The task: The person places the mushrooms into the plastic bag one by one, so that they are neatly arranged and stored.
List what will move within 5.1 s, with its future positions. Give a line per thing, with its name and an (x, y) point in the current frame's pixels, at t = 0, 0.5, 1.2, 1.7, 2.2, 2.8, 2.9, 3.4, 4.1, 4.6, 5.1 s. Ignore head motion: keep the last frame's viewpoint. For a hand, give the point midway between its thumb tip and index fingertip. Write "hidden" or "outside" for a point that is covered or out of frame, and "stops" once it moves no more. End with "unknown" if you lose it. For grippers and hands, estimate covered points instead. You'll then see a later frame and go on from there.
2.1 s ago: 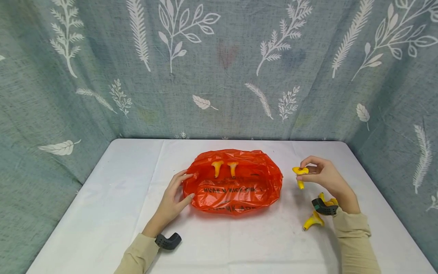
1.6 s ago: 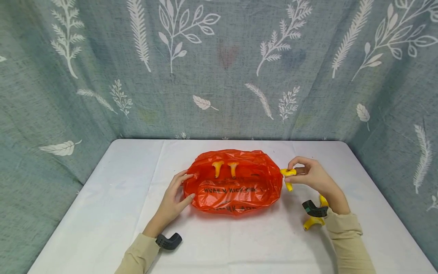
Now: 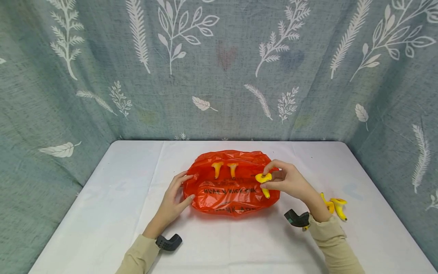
yellow chanterelle mushroom: (264, 183) (243, 189) (231, 181) (234, 172) (246, 169) stops
left hand: (186, 185) (186, 185) (186, 185) (186, 186) (186, 186) (186, 186) (186, 186) (186, 186) (187, 188) (194, 202) (193, 206)
right hand: (254, 181) (233, 186) (220, 177) (225, 173) (238, 169) (238, 170) (238, 170) (238, 171) (236, 176) (234, 172) (252, 173)

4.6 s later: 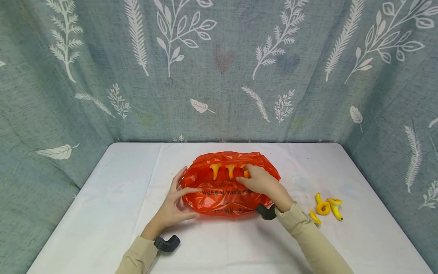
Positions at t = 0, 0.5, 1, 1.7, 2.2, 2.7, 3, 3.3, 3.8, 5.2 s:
yellow chanterelle mushroom: (314, 218) (314, 218) (314, 218) (314, 218) (314, 218) (306, 216) (304, 218) (299, 215) (291, 215) (267, 207)
right hand: (232, 173) (250, 174) (281, 169) (295, 194) (299, 216) (296, 214) (294, 216) (290, 214) (284, 213) (261, 204)

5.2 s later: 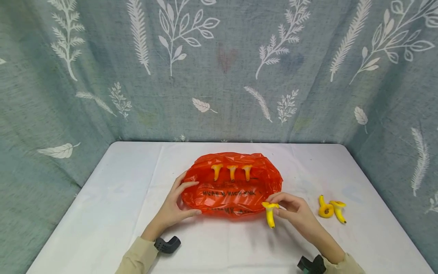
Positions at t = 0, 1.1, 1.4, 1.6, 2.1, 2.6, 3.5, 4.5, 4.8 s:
yellow chanterelle mushroom: (270, 212) (236, 180) (228, 176) (223, 176) (217, 189) stops
left hand: (193, 197) (193, 208) (191, 208) (192, 207) (192, 206) (193, 206) (193, 207) (191, 203) (191, 201)
right hand: (263, 206) (231, 176) (223, 171) (218, 172) (208, 183) (206, 189) (208, 189) (210, 185) (216, 182)

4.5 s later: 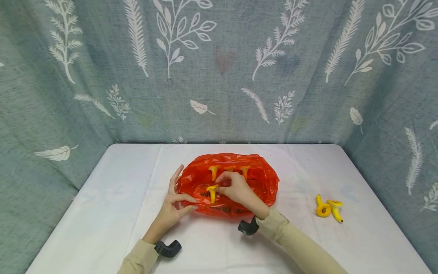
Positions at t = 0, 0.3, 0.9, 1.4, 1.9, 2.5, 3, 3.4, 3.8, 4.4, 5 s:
yellow chanterelle mushroom: (322, 208) (322, 208) (322, 208) (322, 208) (322, 208) (322, 208) (323, 209) (319, 208) (315, 208) (316, 210) (313, 212)
right hand: (209, 185) (214, 183) (233, 180) (264, 176) (295, 178) (313, 201) (311, 204) (308, 205) (305, 202) (306, 206) (304, 206)

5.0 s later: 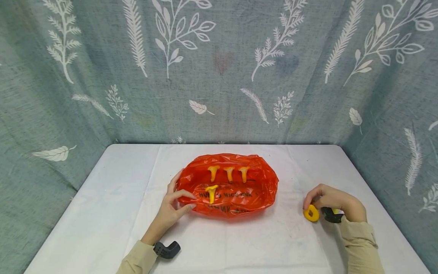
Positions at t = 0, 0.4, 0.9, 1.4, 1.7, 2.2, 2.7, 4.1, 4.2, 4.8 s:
yellow chanterelle mushroom: (312, 212) (313, 218) (321, 233) (316, 223) (314, 224) (305, 225) (296, 225) (259, 210) (255, 207) (241, 194)
right hand: (303, 207) (302, 209) (301, 202) (304, 223) (304, 226) (296, 224) (285, 225) (246, 209) (243, 204) (229, 191)

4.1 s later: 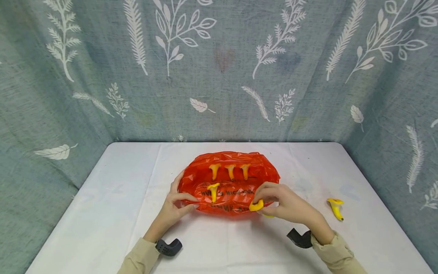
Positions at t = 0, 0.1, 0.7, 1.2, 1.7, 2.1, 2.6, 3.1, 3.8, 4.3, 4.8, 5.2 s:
yellow chanterelle mushroom: (260, 208) (257, 205) (242, 192) (237, 186) (237, 188) (235, 190) stops
right hand: (248, 206) (244, 202) (230, 189) (226, 182) (225, 184) (224, 187) (224, 188) (223, 188) (227, 182) (237, 178) (261, 165) (279, 158)

